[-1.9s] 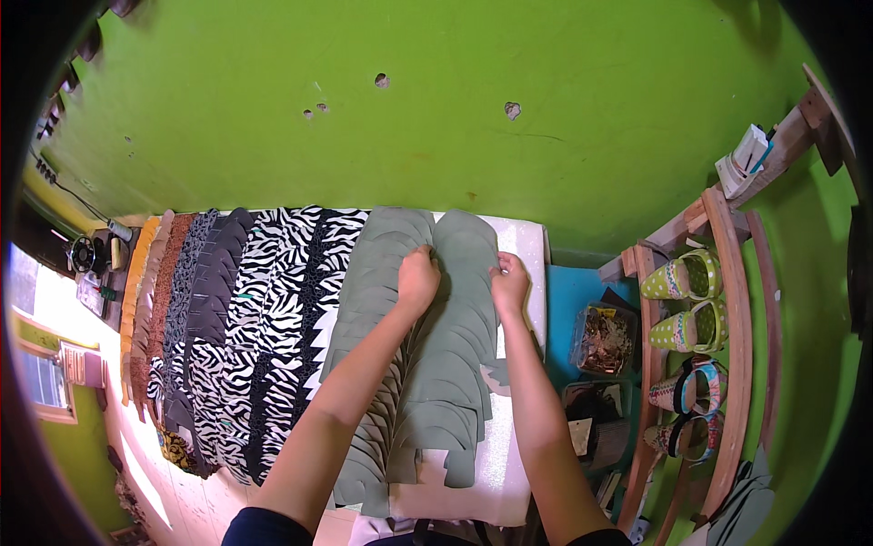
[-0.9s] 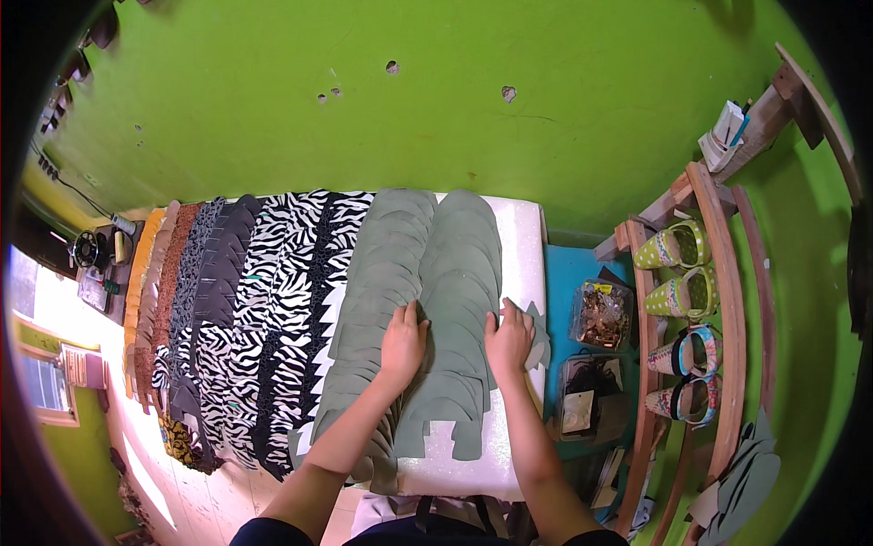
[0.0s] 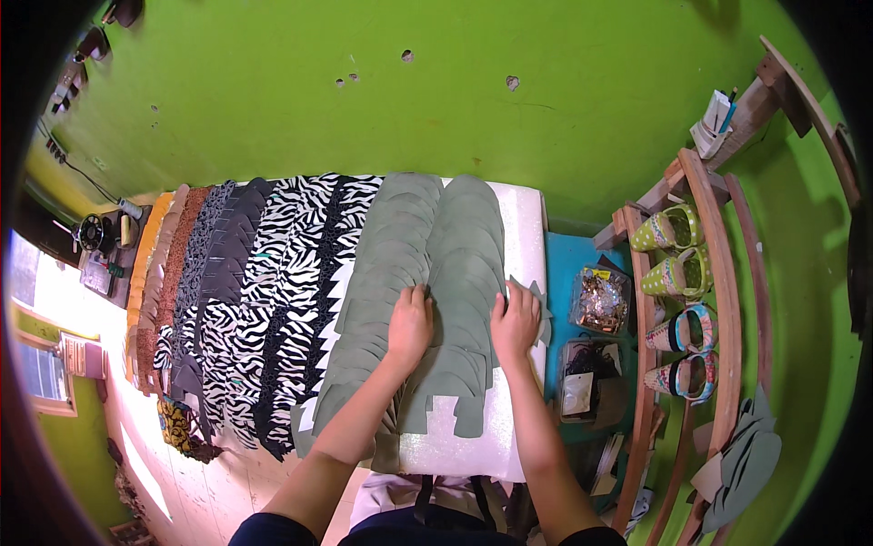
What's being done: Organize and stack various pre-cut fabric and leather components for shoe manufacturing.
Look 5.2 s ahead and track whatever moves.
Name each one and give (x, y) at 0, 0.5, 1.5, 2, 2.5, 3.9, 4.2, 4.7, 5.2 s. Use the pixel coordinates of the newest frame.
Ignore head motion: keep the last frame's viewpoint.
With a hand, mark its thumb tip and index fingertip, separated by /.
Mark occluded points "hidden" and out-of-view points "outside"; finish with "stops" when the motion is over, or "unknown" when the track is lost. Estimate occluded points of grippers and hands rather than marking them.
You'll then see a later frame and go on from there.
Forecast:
green U-shaped leather piece: (367, 420) (367, 420) (352, 433) (350, 423) (346, 420) (357, 421) (363, 416) stops
left hand: (429, 301)/(423, 290) (419, 367)/(417, 347) (328, 433)/(327, 421) (307, 412)/(301, 397) (311, 403)/(310, 393) (323, 436)/(305, 412) (329, 428)/(307, 401) (335, 420)/(310, 391) (331, 419)/(314, 393)
right hand: (501, 296)/(510, 285) (476, 361)/(499, 344) (411, 427)/(413, 416) (405, 419)/(414, 408) (401, 407)/(414, 399) (373, 438)/(389, 427) (376, 426)/(397, 416) (362, 431)/(383, 418) (369, 438)/(372, 422)

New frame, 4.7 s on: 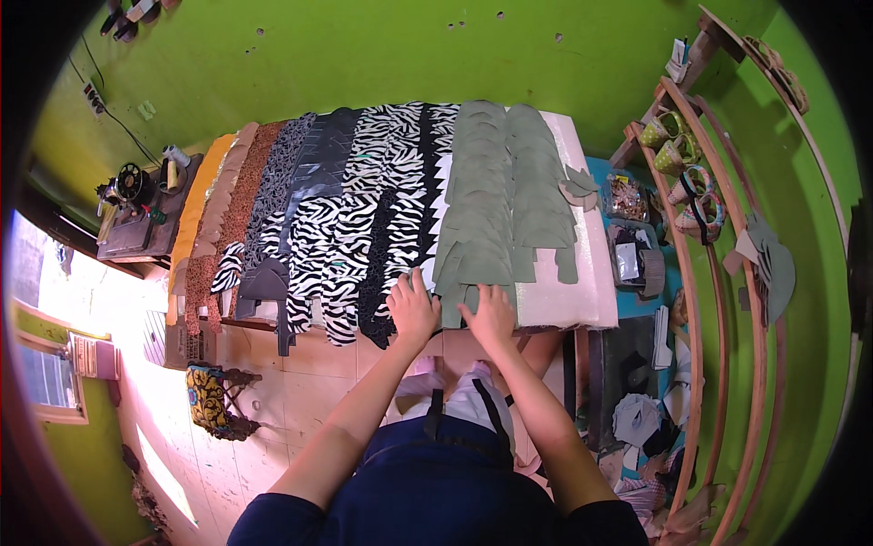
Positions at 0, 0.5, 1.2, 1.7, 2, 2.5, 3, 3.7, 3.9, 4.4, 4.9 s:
left hand: (436, 300)/(414, 268) (432, 298)/(418, 270) (418, 289)/(413, 268) (418, 285)/(411, 278) (418, 285)/(410, 275) (451, 304)/(444, 287) (462, 302)/(452, 285) (444, 273)/(436, 274) (448, 274)/(437, 275) (440, 273)/(431, 280) (415, 292)/(409, 282)
right hand: (465, 304)/(484, 285) (471, 311)/(474, 291) (469, 325)/(469, 308) (481, 299)/(486, 292) (480, 302)/(486, 298) (505, 307)/(517, 295) (515, 293)/(518, 286) (514, 281)/(519, 275) (511, 281)/(515, 280) (513, 279)/(519, 273) (442, 297)/(437, 279)

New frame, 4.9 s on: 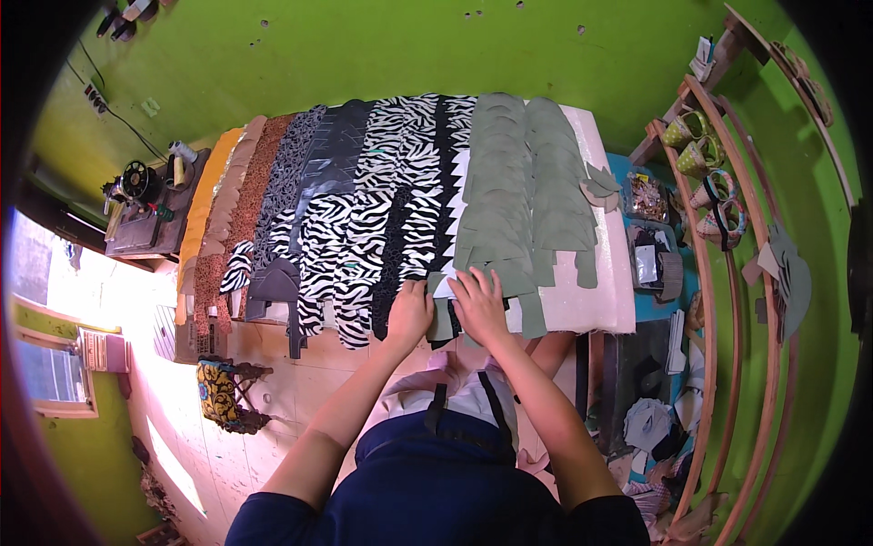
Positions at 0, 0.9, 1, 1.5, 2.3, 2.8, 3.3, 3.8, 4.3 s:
row of overlapping green leather pieces: (559, 187) (559, 187) (559, 187) (559, 187) (559, 183) (579, 178) stops
left hand: (429, 294)/(424, 283) (480, 307)/(474, 275) (482, 309)/(476, 276) (533, 285)/(525, 254) (523, 232)/(516, 221) (544, 242)/(541, 223) (597, 260)/(597, 250) (729, 275)/(731, 267) (785, 283)/(789, 276)
right hand: (457, 300)/(453, 282) (495, 289)/(509, 264) (498, 291)/(513, 266) (557, 272)/(558, 259) (579, 237)/(581, 226) (583, 243)/(584, 235) (626, 267)/(627, 268) (763, 302)/(763, 301) (793, 303)/(793, 307)

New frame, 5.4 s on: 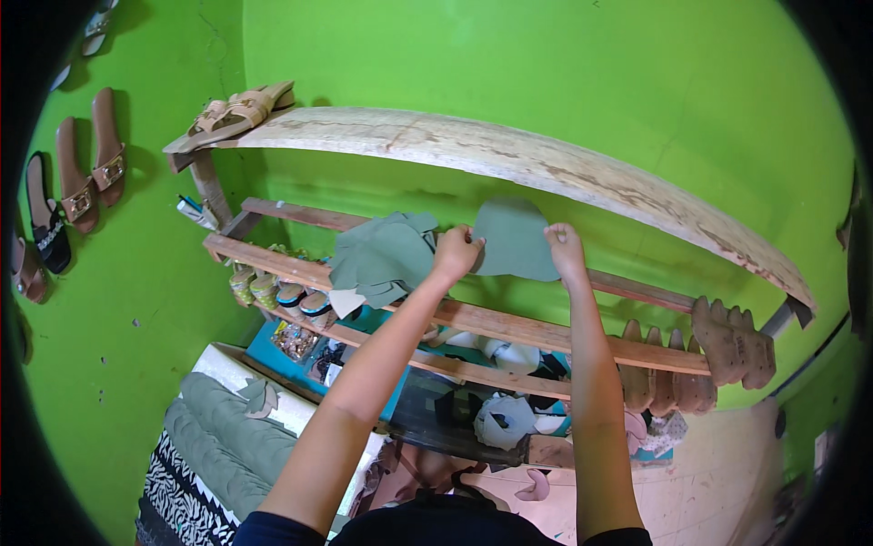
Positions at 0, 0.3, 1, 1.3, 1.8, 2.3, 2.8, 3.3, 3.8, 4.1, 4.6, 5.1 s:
rounded green leather piece: (514, 240) (529, 268) (537, 281) stops
rounded green leather piece: (391, 248) (391, 248) (396, 252) (388, 251) (390, 250) (397, 229) (498, 237) (533, 274) stops
pile of green leather cutouts: (378, 262) (378, 262) (378, 262) (378, 262) (378, 262) (378, 262) (378, 262) (378, 262) (378, 262) (397, 269) (386, 267) (378, 264)
left hand: (478, 239)/(471, 236) (495, 247)/(487, 240) (362, 248)/(365, 243) (354, 254)/(350, 249) (345, 246)/(340, 243) (369, 220)/(366, 226) (462, 222)/(460, 231) (513, 256)/(511, 240) (456, 240)/(450, 220) (389, 241)/(378, 230) (376, 246)/(368, 242) (342, 243)/(348, 232)
right hand: (540, 226)/(545, 224) (559, 254)/(563, 250) (421, 251)/(420, 245) (412, 246)/(414, 234) (412, 233)/(416, 230) (420, 187)/(420, 191) (513, 221)/(514, 219) (546, 259)/(543, 248) (469, 235)/(466, 216) (418, 236)/(417, 226) (409, 239)/(404, 231) (403, 240)/(408, 231)

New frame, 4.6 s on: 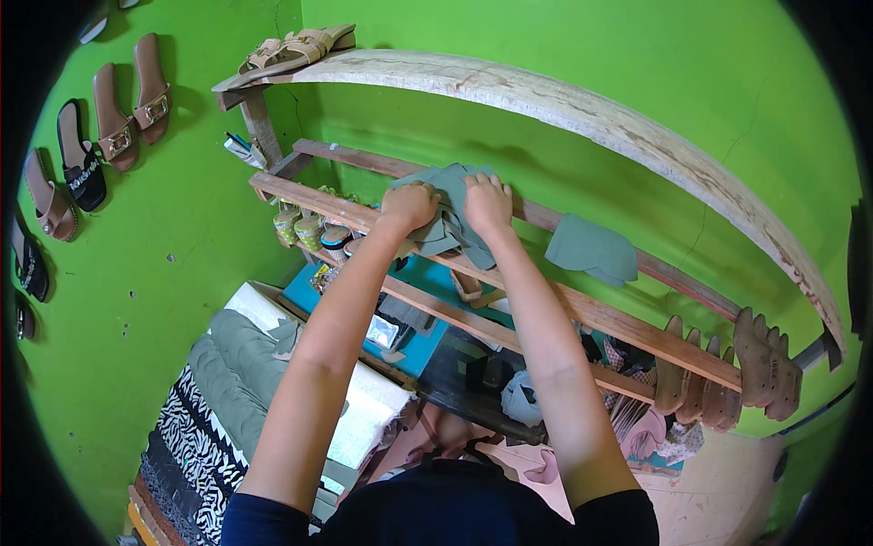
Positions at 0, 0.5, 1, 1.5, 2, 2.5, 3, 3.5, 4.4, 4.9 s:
pile of green leather cutouts: (446, 218) (436, 211) (434, 221) (440, 241) (441, 236) (440, 235) (447, 232) (426, 235) (451, 168) (432, 231)
left hand: (438, 196)/(429, 191) (402, 189)/(410, 179) (432, 229)/(409, 229) (435, 226)/(407, 225) (432, 226)/(410, 214) (422, 264)/(431, 213) (405, 248)/(423, 227) (411, 243)/(419, 221) (435, 151)/(448, 124) (397, 261)/(422, 234)
right hand: (473, 194)/(469, 185) (467, 193)/(473, 186) (454, 221)/(467, 202) (451, 220)/(450, 232) (453, 212)/(450, 213) (447, 211)/(446, 211) (444, 229)/(455, 188) (443, 249)/(430, 211) (483, 155)/(456, 118) (445, 272)/(439, 215)

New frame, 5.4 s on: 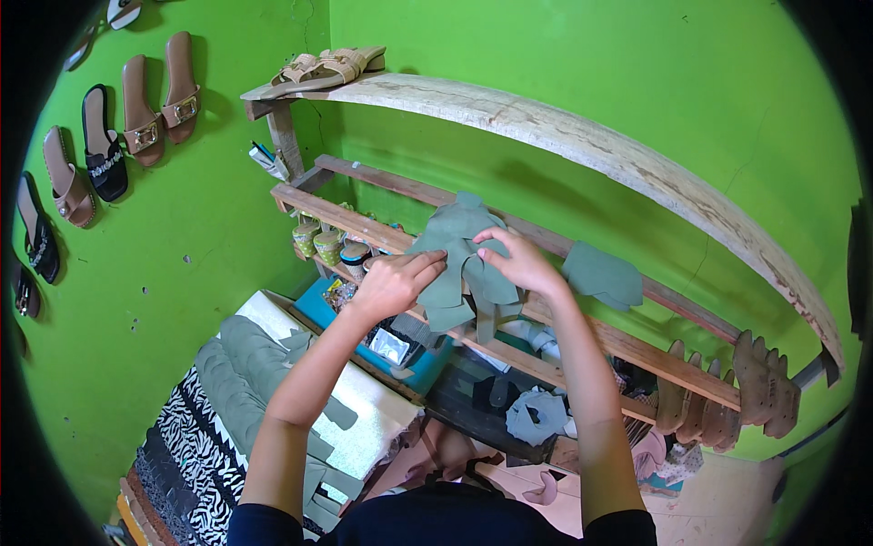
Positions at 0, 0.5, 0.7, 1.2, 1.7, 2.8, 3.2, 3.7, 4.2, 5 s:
pile of green leather cutouts: (462, 262) (464, 271) (465, 273) (475, 278) stops
green U-shaped leather piece: hidden (466, 245) (467, 246) (473, 244) (465, 226) (398, 238) (330, 301) (326, 411) (320, 419) (324, 421)
left hand: (416, 292)/(439, 264) (444, 301)/(441, 275) (453, 271)/(450, 252) (459, 256)/(453, 235) (439, 241)/(426, 218) (371, 243)/(376, 249) (310, 317)/(315, 325) (317, 428)/(322, 440) (314, 440)/(311, 442) (299, 388)/(294, 383)
right hand: (474, 257)/(474, 242) (476, 237)/(489, 216) (475, 241)/(487, 223) (480, 240)/(487, 222) (481, 217)/(482, 214) (425, 227)/(428, 222) (346, 293)/(348, 284) (340, 399)/(341, 396) (335, 407)/(336, 403) (319, 363)/(318, 357)

